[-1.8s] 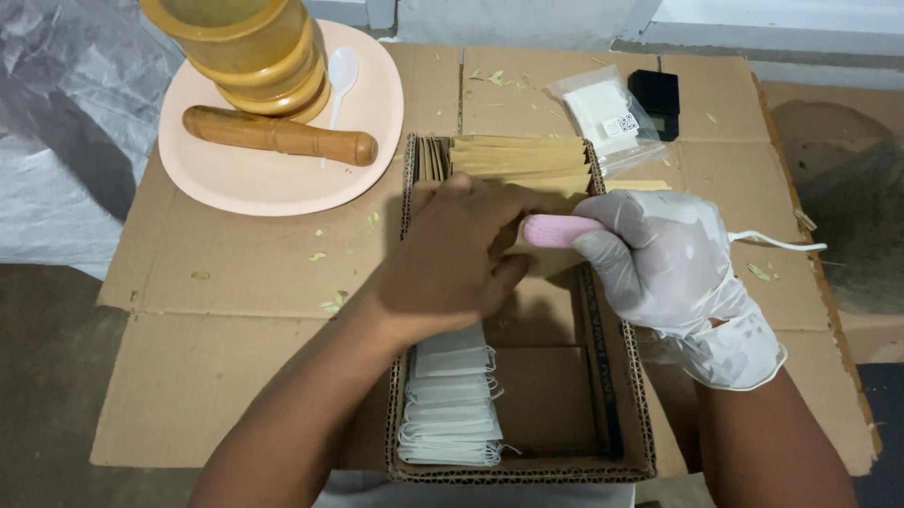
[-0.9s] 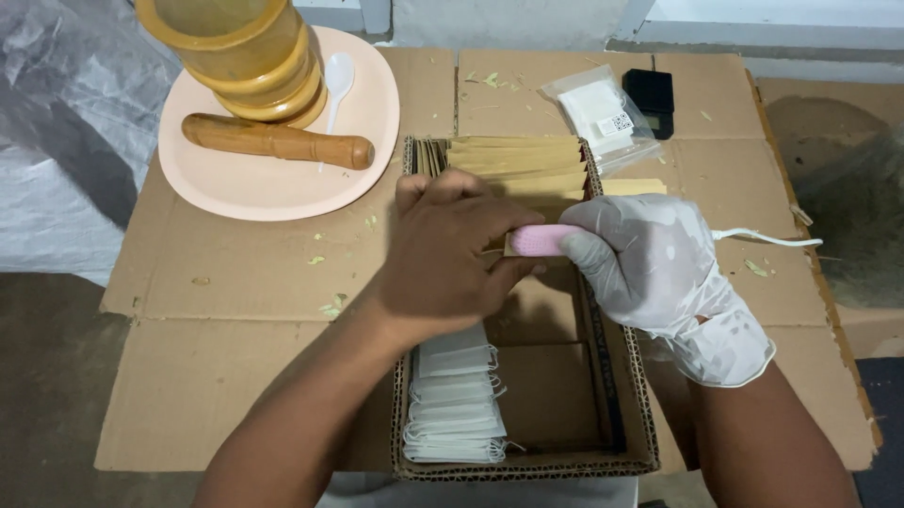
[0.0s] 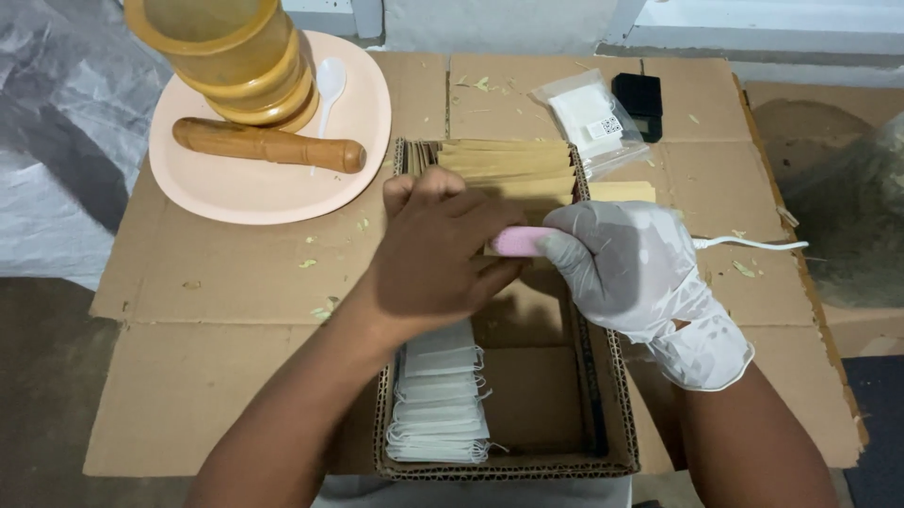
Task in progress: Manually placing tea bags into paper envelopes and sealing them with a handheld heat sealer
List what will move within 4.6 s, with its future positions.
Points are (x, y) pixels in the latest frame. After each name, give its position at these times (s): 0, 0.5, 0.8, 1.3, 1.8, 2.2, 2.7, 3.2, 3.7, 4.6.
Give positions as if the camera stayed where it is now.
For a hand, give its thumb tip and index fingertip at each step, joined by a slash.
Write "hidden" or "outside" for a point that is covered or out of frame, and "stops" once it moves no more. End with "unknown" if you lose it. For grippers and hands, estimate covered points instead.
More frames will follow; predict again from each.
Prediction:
pink handheld heat sealer: (534, 240) (533, 242) (532, 243) (530, 244) (524, 246) (521, 245) (511, 225) (514, 207) stops
brown paper envelope: (528, 268) (527, 270) (528, 270) (527, 271) (526, 274) (528, 273) (524, 265) (517, 254) stops
left hand: (529, 255)/(553, 213) (529, 252)/(512, 244) (525, 256)/(514, 242) (532, 261)/(510, 254) (531, 258)/(512, 252) (524, 261)/(499, 258) (526, 251)/(517, 230) (505, 241)/(487, 204) (497, 246)/(484, 209) (492, 246)/(461, 246)
right hand: (523, 243)/(553, 258) (524, 245)/(544, 258) (525, 246)/(567, 264) (521, 247)/(556, 265) (517, 251)/(569, 269) (531, 245)/(552, 256) (528, 222)/(556, 231) (531, 198)/(539, 215) (535, 199)/(538, 214) (538, 196)/(540, 211)

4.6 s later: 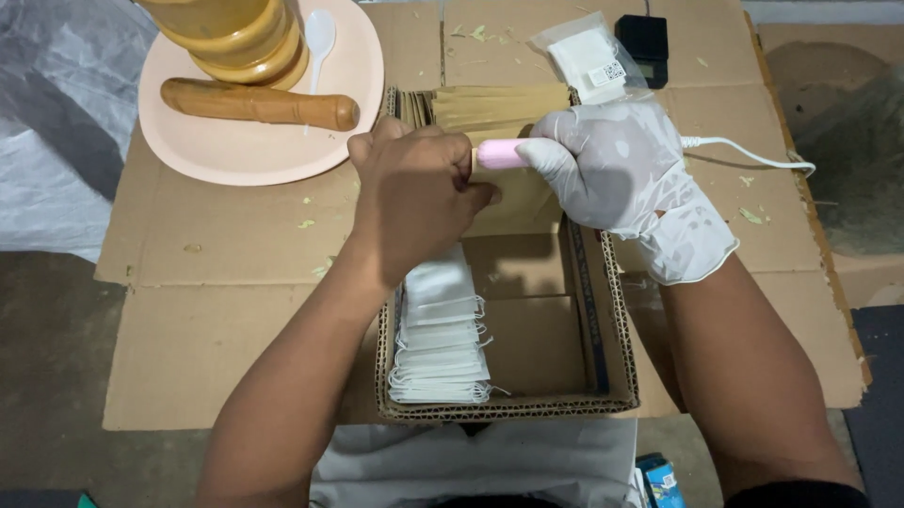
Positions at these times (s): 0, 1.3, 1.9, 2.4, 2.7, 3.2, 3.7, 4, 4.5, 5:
left hand: (489, 192)/(458, 193) (503, 198)/(471, 189) (489, 195)/(462, 193) (490, 195)/(464, 190) (489, 191)/(465, 191) (488, 195)/(463, 193) (491, 193)/(464, 193) (491, 195)/(464, 191) (507, 199)/(482, 141) (512, 179)/(500, 157)
right hand: (535, 133)/(537, 152) (528, 144)/(540, 147) (531, 134)/(536, 151) (531, 134)/(538, 156) (531, 136)/(538, 153) (528, 136)/(536, 153) (528, 138)/(536, 155) (532, 133)/(533, 150) (527, 137)/(535, 155) (522, 153)/(537, 163)

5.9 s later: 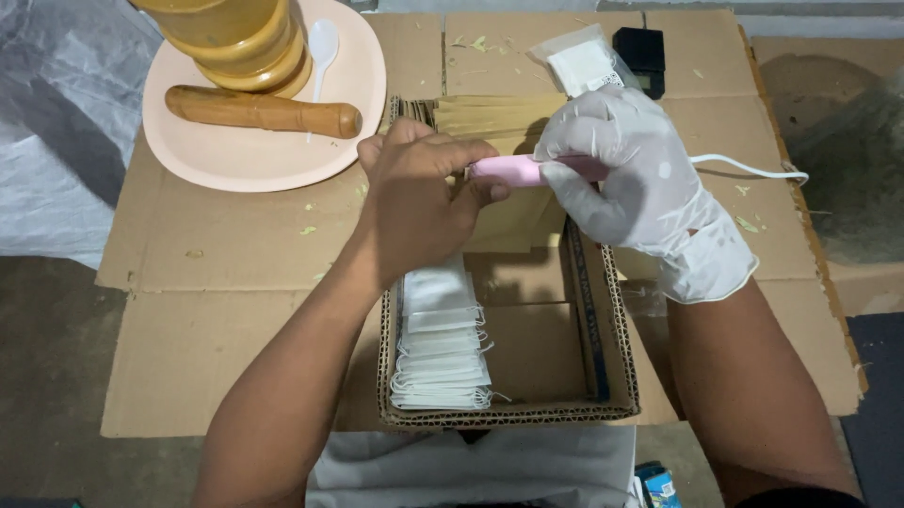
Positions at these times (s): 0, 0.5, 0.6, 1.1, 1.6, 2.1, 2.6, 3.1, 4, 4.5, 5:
pink handheld heat sealer: (534, 171) (535, 170) (538, 170) (542, 170) (556, 169) (552, 172) (557, 171) stops
right hand: (553, 160)/(543, 160) (555, 172)/(535, 163) (555, 176)/(543, 161) (561, 169)/(546, 153) (533, 180)/(532, 137) (537, 178)/(539, 151) (538, 181)/(538, 144) (534, 185)/(538, 132) (541, 189)/(543, 120) (541, 186)/(550, 136) (537, 185)/(541, 134)

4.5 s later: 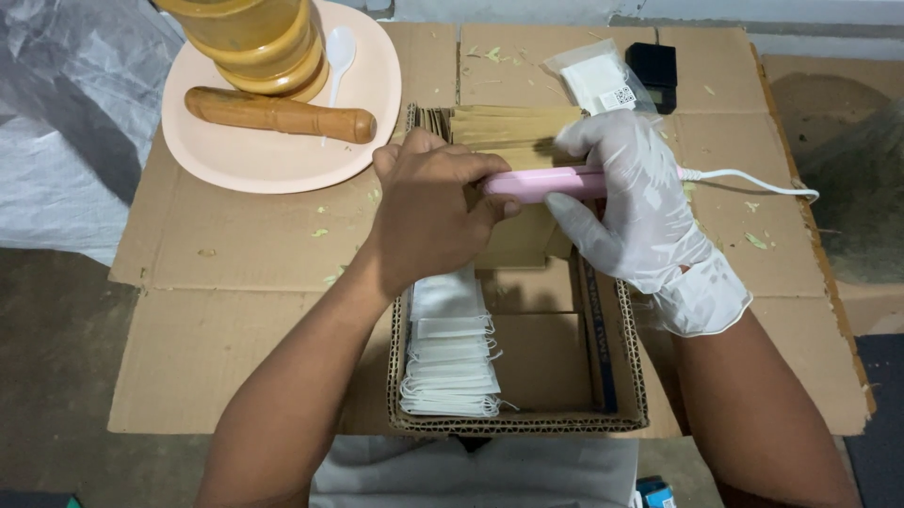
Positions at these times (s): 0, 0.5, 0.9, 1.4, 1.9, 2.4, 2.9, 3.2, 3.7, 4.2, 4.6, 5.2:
pink handheld heat sealer: (573, 182) (575, 184) (569, 185) (574, 181) (576, 182) (576, 182) (580, 182) (580, 182) (569, 188) (579, 183) (596, 176) (629, 172)
left hand: (518, 201)/(515, 176) (518, 202)/(515, 175) (516, 201)/(512, 183) (513, 202)/(507, 197) (506, 203)/(506, 196) (507, 204)/(507, 191) (509, 205)/(507, 201) (510, 204)/(511, 194) (520, 213)/(510, 184) (514, 200)/(503, 135) (511, 213)/(501, 137) (465, 200)/(509, 115)
right hand: (556, 198)/(567, 149) (552, 197)/(557, 147) (539, 193)/(556, 168) (535, 198)/(546, 145) (550, 208)/(549, 141) (558, 206)/(560, 139) (570, 206)/(572, 134) (569, 205)/(570, 132) (537, 199)/(545, 162) (549, 196)/(561, 138) (559, 186)/(574, 120) (612, 181)/(621, 109)

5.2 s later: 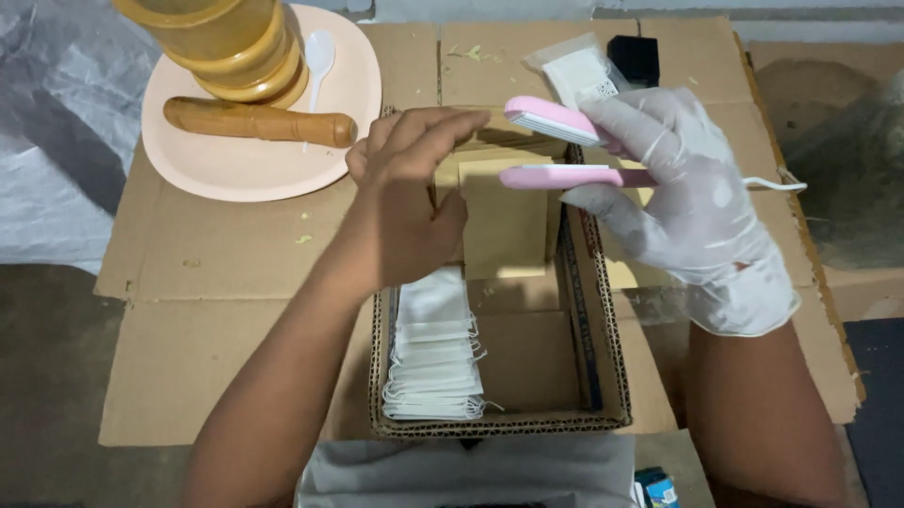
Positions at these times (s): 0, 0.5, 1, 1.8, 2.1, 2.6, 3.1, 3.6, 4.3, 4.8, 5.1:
pink handheld heat sealer: (600, 171) (717, 161) (820, 182) (784, 202) (820, 174) (761, 236) stops
brown paper envelope: (504, 219) (504, 219) (504, 219) (504, 219) (504, 219) (504, 219) (493, 192) (504, 209) (536, 197) (518, 202) (514, 212)
left hand: (443, 202)/(484, 116) (600, 219)/(609, 89) (663, 200)/(701, 129) (714, 200)/(714, 180) (707, 183)/(695, 161) (469, 198)/(490, 142) (449, 199)/(466, 145) (488, 199)/(474, 163) (497, 199)/(543, 149) (443, 219)/(474, 195) (446, 207)/(487, 177)
right hand: (588, 179)/(593, 106) (657, 192)/(658, 107) (718, 207)/(759, 138) (707, 215)/(760, 198) (738, 183)/(775, 161) (513, 229)/(508, 153) (515, 193)/(530, 136) (525, 197)/(541, 170) (549, 173)/(527, 130) (539, 185)/(533, 109) (534, 204)/(543, 159)

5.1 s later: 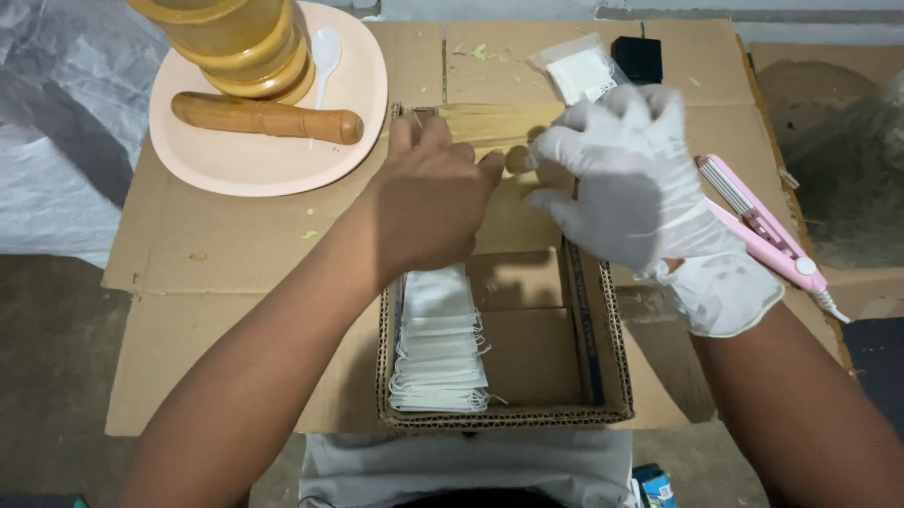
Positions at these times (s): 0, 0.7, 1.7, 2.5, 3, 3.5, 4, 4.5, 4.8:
left hand: (445, 204)/(485, 174) (484, 152)/(490, 147) (481, 157)/(481, 129) (454, 158)/(461, 133) (451, 164)/(452, 119) (490, 234)/(456, 118) (482, 221)/(458, 123) (467, 225)/(455, 130) (477, 230)/(463, 140)
right hand: (532, 201)/(541, 157) (523, 209)/(529, 172) (521, 216)/(533, 133) (525, 174)/(503, 102) (511, 225)/(513, 111) (504, 236)/(513, 111) (504, 230)/(510, 134) (510, 224)/(504, 170) (509, 224)/(503, 167)

